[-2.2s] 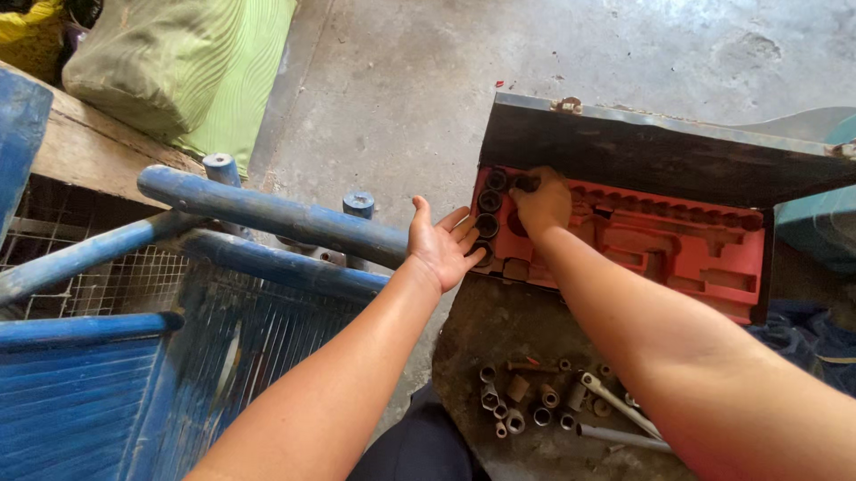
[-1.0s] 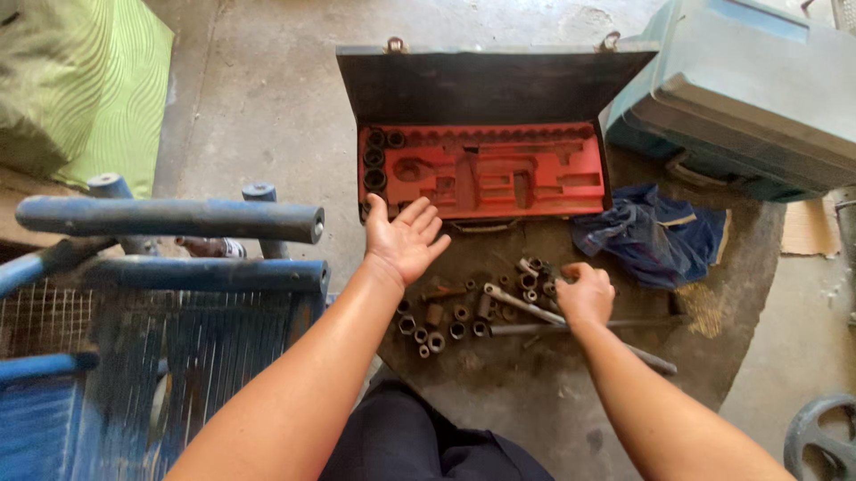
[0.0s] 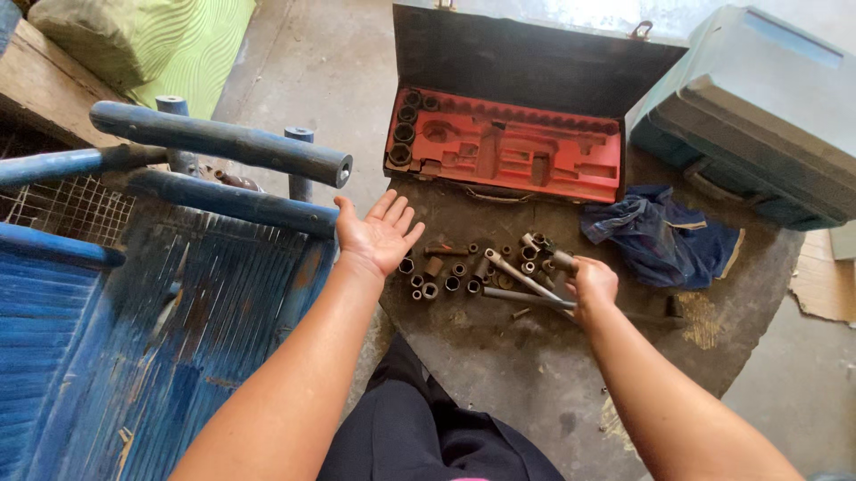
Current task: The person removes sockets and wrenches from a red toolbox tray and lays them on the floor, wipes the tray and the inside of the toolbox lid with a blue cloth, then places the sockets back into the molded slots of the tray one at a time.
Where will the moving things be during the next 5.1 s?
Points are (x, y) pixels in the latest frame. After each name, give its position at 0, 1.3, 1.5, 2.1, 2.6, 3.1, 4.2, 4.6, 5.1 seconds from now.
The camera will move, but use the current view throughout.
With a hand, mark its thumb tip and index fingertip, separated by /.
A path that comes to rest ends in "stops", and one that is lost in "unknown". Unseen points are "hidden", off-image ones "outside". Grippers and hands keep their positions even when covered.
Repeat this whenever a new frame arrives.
grey steel socket: (564, 261) (501, 243) (485, 239) (460, 206) (443, 138) hidden hidden hidden hidden
wide steel socket: hidden (439, 243) (451, 214) (437, 174) (425, 109) (420, 103) (422, 92) (434, 89) (450, 101)
left hand: (333, 196)/(395, 192) (339, 203)/(399, 202) (381, 186)/(440, 197) (386, 156)/(438, 177) (418, 111)/(433, 126) (422, 124)/(423, 123) (428, 122)/(423, 125) (425, 115)/(427, 118) (421, 112)/(426, 122)
right hand: (575, 260)/(573, 258) (458, 243)/(458, 252) (478, 214)/(478, 230) (458, 170)/(452, 189) (440, 119)/(437, 138) (437, 131)/(458, 122) (426, 128)/(438, 103) (438, 127)/(449, 106) (450, 128)/(467, 117)

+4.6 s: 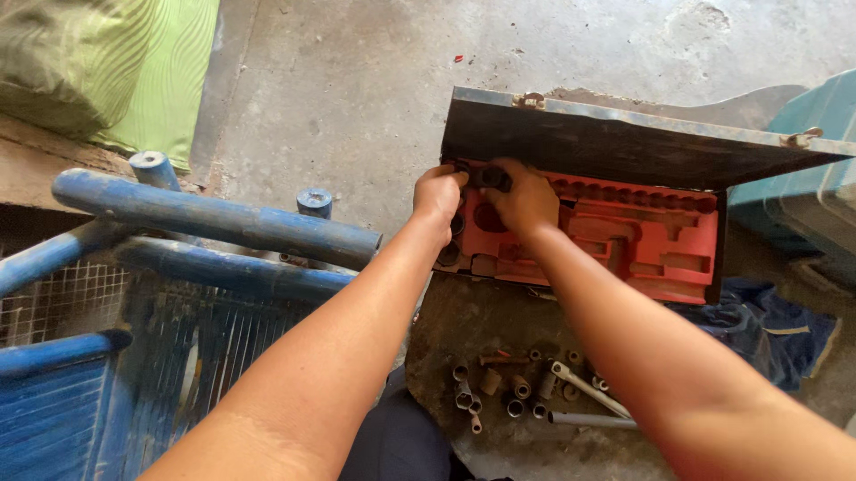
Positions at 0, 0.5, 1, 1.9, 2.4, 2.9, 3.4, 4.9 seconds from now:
grey steel socket: hidden hidden (539, 201) (533, 179) (526, 180) stops
left hand: (464, 174)/(463, 169) (459, 171)/(461, 172) (472, 176)/(481, 177) (463, 169)/(475, 177) (446, 171)/(459, 182) (467, 234)/(486, 242) (402, 296)/(437, 289) unknown
right hand: (483, 193)/(496, 161) (496, 187)/(516, 165) (551, 183)/(528, 189) (519, 188)/(535, 166) (566, 201)/(572, 188) (602, 294)/(596, 284) (510, 356)/(512, 342) (614, 362)/(608, 349)

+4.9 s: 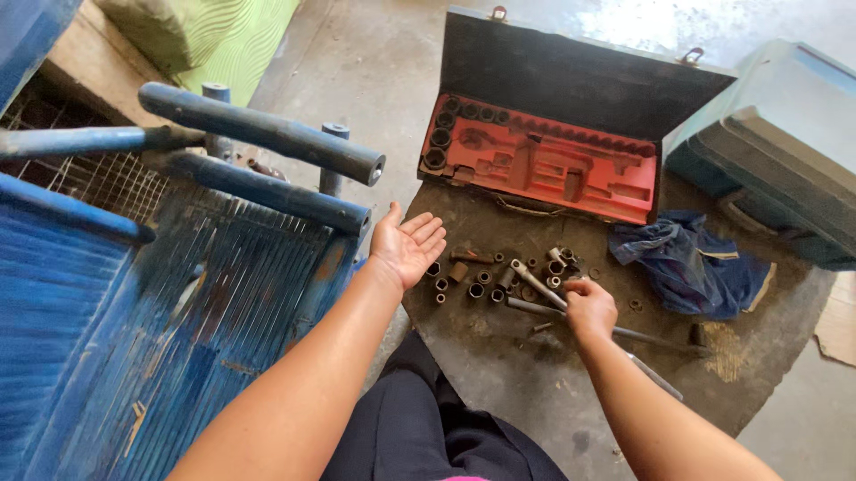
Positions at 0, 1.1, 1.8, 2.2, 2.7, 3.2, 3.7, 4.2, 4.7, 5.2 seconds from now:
medium dark socket: hidden (567, 272) (528, 125) (519, 118) stops
right hand: (573, 293)/(569, 285) (555, 284)/(567, 262) (518, 141)/(532, 134) (512, 138)/(526, 127) (517, 164)/(522, 157) (550, 247)/(550, 241) (568, 288)/(569, 281) (546, 290)/(546, 281) (524, 279)/(524, 270) (508, 275)/(508, 264)

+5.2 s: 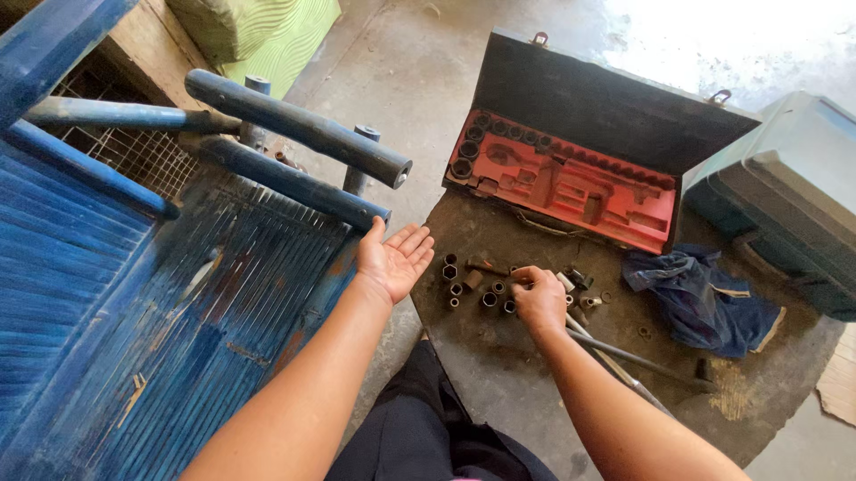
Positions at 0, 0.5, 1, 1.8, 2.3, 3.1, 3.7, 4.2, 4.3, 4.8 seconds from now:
small dark socket: (451, 259) (451, 259) (445, 253) (543, 190) (565, 141) stops
left hand: (377, 217)/(417, 225) (379, 219)/(418, 228) (379, 219)/(418, 230) (400, 200)/(436, 214) (440, 161)/(471, 181) (459, 167)/(487, 191) (412, 204)/(449, 216) (384, 216)/(423, 225) stops
right hand: (516, 286)/(517, 275) (494, 275)/(497, 265) (433, 257)/(446, 248) (535, 202)/(538, 189) (559, 160)/(562, 144) (571, 209)/(578, 197) (526, 283)/(526, 268) (477, 290)/(478, 269) (483, 293)/(478, 274) (485, 313)/(484, 289)

